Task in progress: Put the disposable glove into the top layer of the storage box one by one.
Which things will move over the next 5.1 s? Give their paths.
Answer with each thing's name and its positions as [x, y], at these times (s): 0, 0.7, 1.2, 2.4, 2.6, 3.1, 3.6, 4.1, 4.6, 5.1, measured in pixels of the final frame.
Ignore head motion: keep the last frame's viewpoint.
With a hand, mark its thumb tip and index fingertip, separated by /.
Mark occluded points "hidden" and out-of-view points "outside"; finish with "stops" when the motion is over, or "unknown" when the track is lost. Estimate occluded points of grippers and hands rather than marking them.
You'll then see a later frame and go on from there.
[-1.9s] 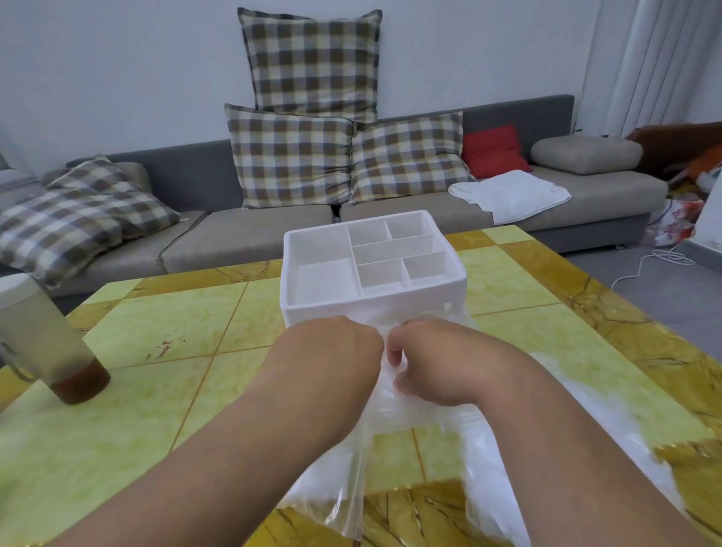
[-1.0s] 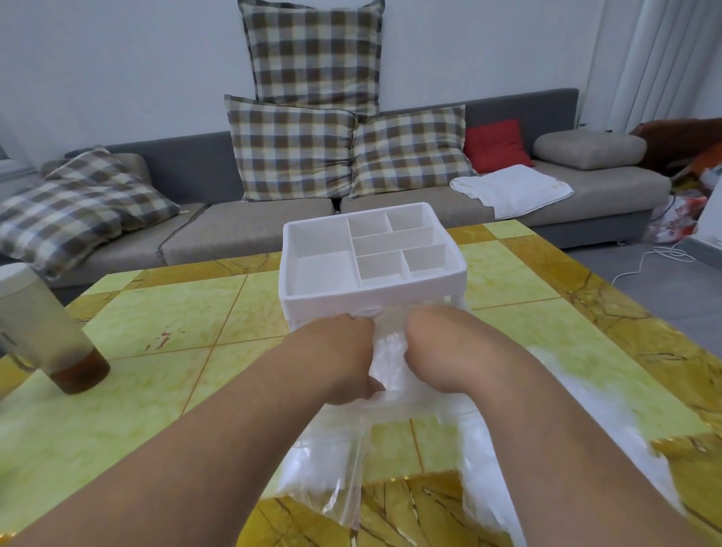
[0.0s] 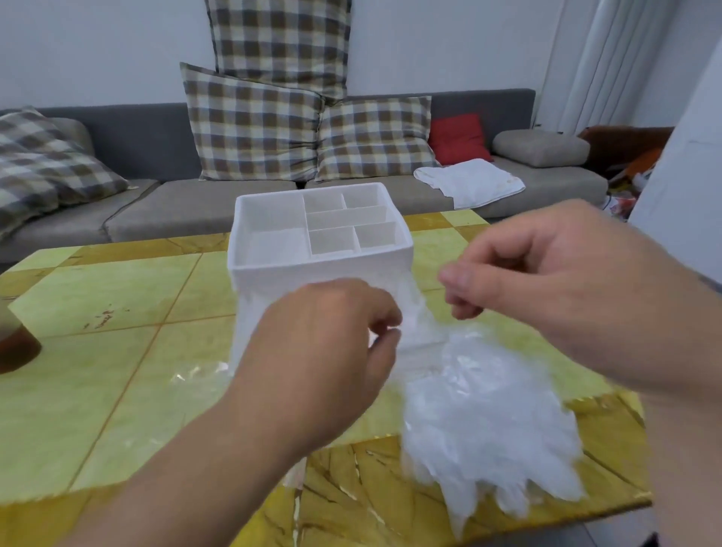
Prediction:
clear disposable plastic glove: hidden [503, 418] [503, 418] [543, 421] [560, 428] [534, 464] [526, 460] [529, 448] [538, 434] [573, 426]
left hand: [402, 320]/[405, 313] [475, 424]/[468, 415] [482, 423]/[478, 398] [526, 385]/[522, 407] [543, 395]/[547, 383] [493, 398]/[473, 432] [489, 419]/[467, 446] [491, 421]/[467, 442] [505, 376]/[526, 378] [515, 363]/[528, 383]
right hand: [424, 273]/[434, 296] [488, 349]/[488, 321] [491, 350]/[490, 360] [550, 346]/[542, 345] [565, 352]/[559, 349] [573, 378]/[566, 371] [498, 344]/[511, 321] [511, 366]/[528, 365] [545, 379]/[538, 362] [609, 340]/[571, 360]

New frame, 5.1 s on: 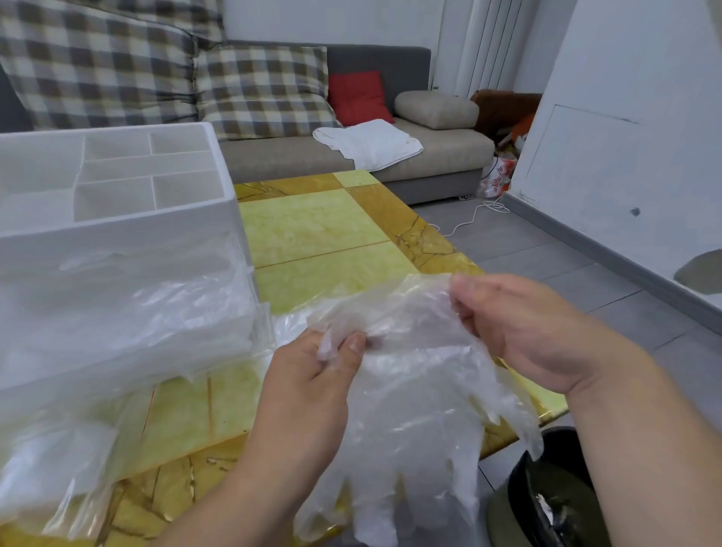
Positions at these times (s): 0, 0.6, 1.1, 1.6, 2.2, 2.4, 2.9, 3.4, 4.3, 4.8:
clear disposable plastic glove: [412, 395] [425, 370] [408, 378] [293, 254] [79, 262] [73, 276] [96, 302] [136, 314] [119, 314] [110, 313]
left hand: [359, 331]/[375, 351] [347, 323]/[307, 262] [400, 293]/[357, 285] [196, 113]/[183, 168] outside outside outside [63, 326]/[117, 282] [56, 327]/[126, 269] outside/[37, 297]
right hand: [441, 293]/[423, 319] [459, 299]/[451, 297] [369, 294]/[375, 312] [376, 147]/[366, 88] [168, 296]/[110, 299] [177, 310]/[119, 310] [151, 290]/[96, 267] [191, 274]/[163, 268] [177, 365]/[148, 373] [206, 359]/[178, 365]

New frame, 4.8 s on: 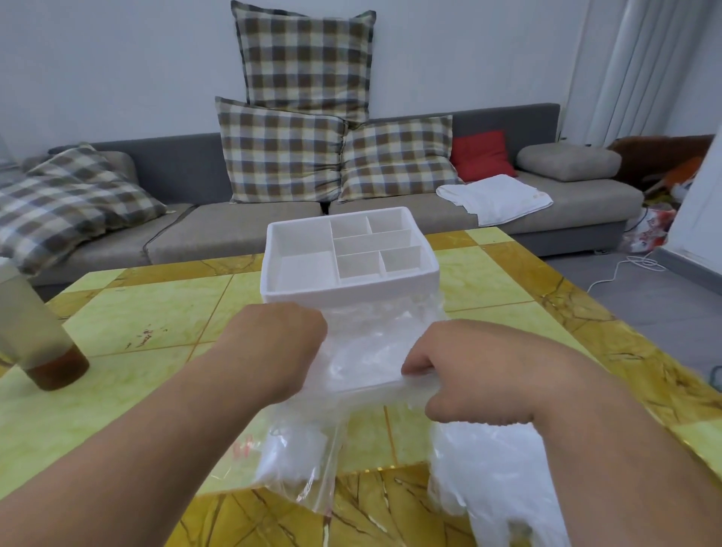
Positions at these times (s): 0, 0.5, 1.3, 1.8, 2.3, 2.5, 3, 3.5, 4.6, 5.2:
clear disposable plastic glove: hidden [532, 445] [552, 448] [561, 423] [575, 451] [573, 448] [567, 449] [561, 446] [559, 449] [568, 444]
left hand: [292, 355]/[313, 331] [523, 465]/[518, 418] [520, 469]/[509, 419] [550, 430]/[477, 341] [514, 394]/[512, 420] [510, 393]/[506, 417] [520, 398]/[515, 416] [499, 397]/[504, 401] [508, 408]/[516, 407] [516, 408]/[519, 396]
right hand: [442, 396]/[414, 395] [542, 389]/[530, 362] [534, 380]/[539, 347] [568, 380]/[552, 368] [580, 379]/[575, 383] [581, 348]/[573, 357] [580, 366]/[581, 383] [600, 377]/[599, 380] [582, 419]/[586, 401] [574, 369]/[580, 366]

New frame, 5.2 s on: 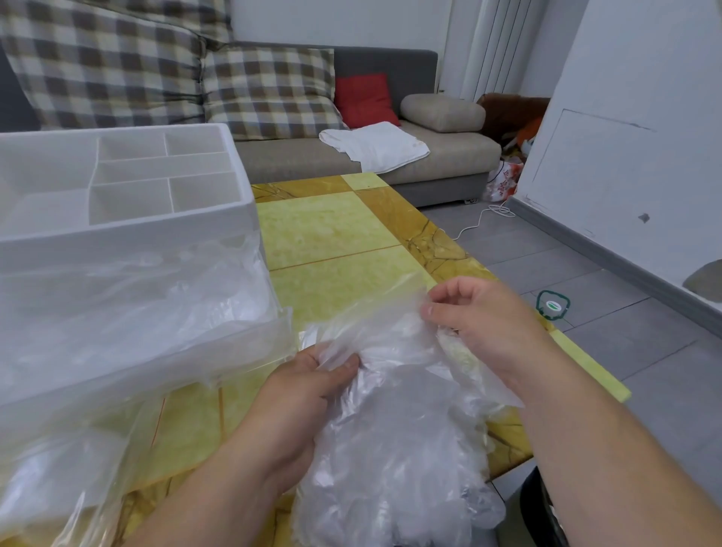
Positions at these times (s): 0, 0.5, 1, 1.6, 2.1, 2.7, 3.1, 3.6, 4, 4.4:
clear disposable plastic glove: [400, 395] [408, 395] [408, 392] [433, 375] [440, 358] [408, 320] [427, 326] [308, 155] [89, 257] [58, 281]
left hand: [358, 362]/[363, 347] [360, 366]/[371, 357] [359, 360]/[372, 371] [363, 358]/[369, 379] [447, 255]/[424, 241] [427, 195]/[400, 207] [416, 224]/[382, 243] [192, 57]/[180, 127] outside outside
right hand: [418, 310]/[423, 305] [425, 298]/[432, 291] [422, 295]/[428, 279] [449, 286]/[442, 282] [448, 258]/[441, 248] [472, 288]/[459, 201] [449, 276]/[457, 278] [433, 106]/[406, 52] [188, 274]/[154, 265] [180, 326]/[129, 305]

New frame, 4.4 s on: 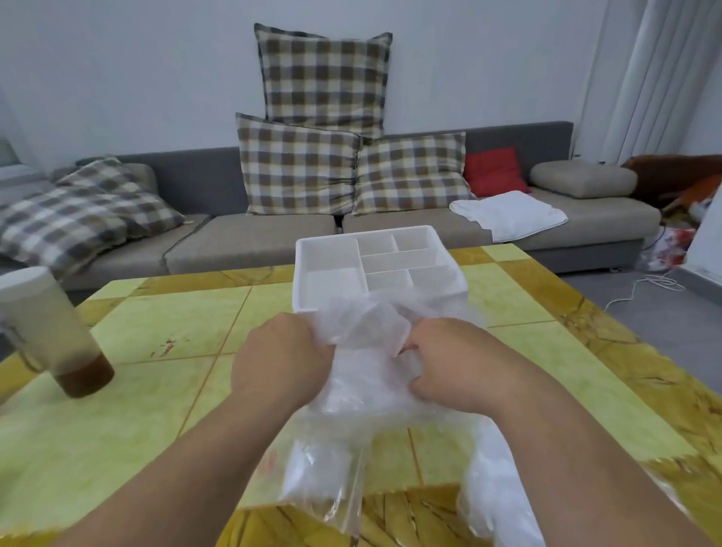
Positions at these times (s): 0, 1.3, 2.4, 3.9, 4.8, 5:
clear disposable plastic glove: [370, 338] [396, 369] [406, 369] hidden hidden hidden
left hand: [322, 338]/[315, 359] [398, 401]/[385, 344] [371, 378]/[375, 332] [541, 491]/[536, 456] [522, 448]/[516, 413] [518, 451]/[514, 424]
right hand: [424, 376]/[386, 355] [411, 377]/[390, 347] [463, 397]/[417, 352] [579, 427]/[582, 397] [574, 415]/[583, 393] [588, 435]/[597, 421]

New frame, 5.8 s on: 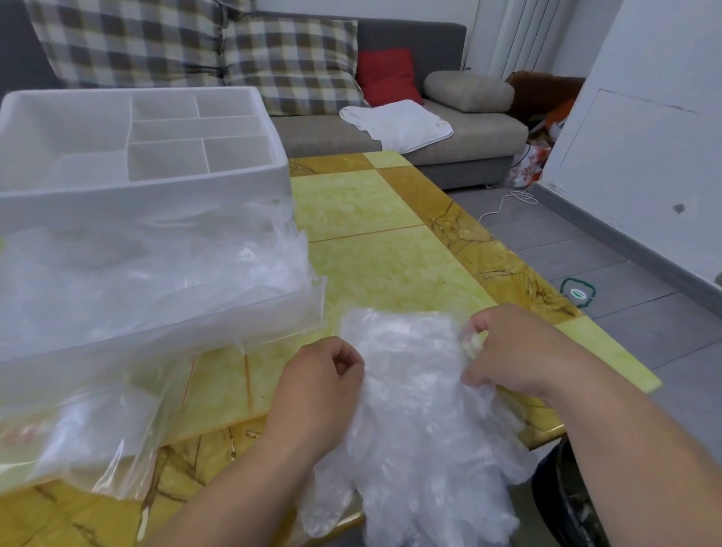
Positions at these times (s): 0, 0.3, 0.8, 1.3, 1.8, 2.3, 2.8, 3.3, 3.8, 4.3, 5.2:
clear disposable plastic glove: [417, 412] [416, 416] [413, 417] [432, 412] [426, 410] [428, 393] [431, 386] [430, 388] [432, 389] [457, 368] [488, 349]
left hand: [356, 364]/[364, 371] [366, 345]/[358, 357] [361, 357]/[361, 344] [413, 363]/[382, 325] [372, 365]/[385, 368] [377, 360]/[395, 365] [378, 342]/[381, 354] [386, 338]/[391, 343] [388, 340]/[373, 362] [440, 342]/[429, 341] [476, 330]/[470, 299]
right hand: [468, 380]/[467, 350] [462, 373]/[460, 351] [435, 314]/[438, 278] [422, 336]/[412, 334] [437, 311]/[456, 309] [437, 309]/[439, 310] [455, 311]/[457, 297] [443, 319]/[439, 299] [460, 290]/[443, 293] [503, 261]/[495, 274] [551, 215]/[520, 229]

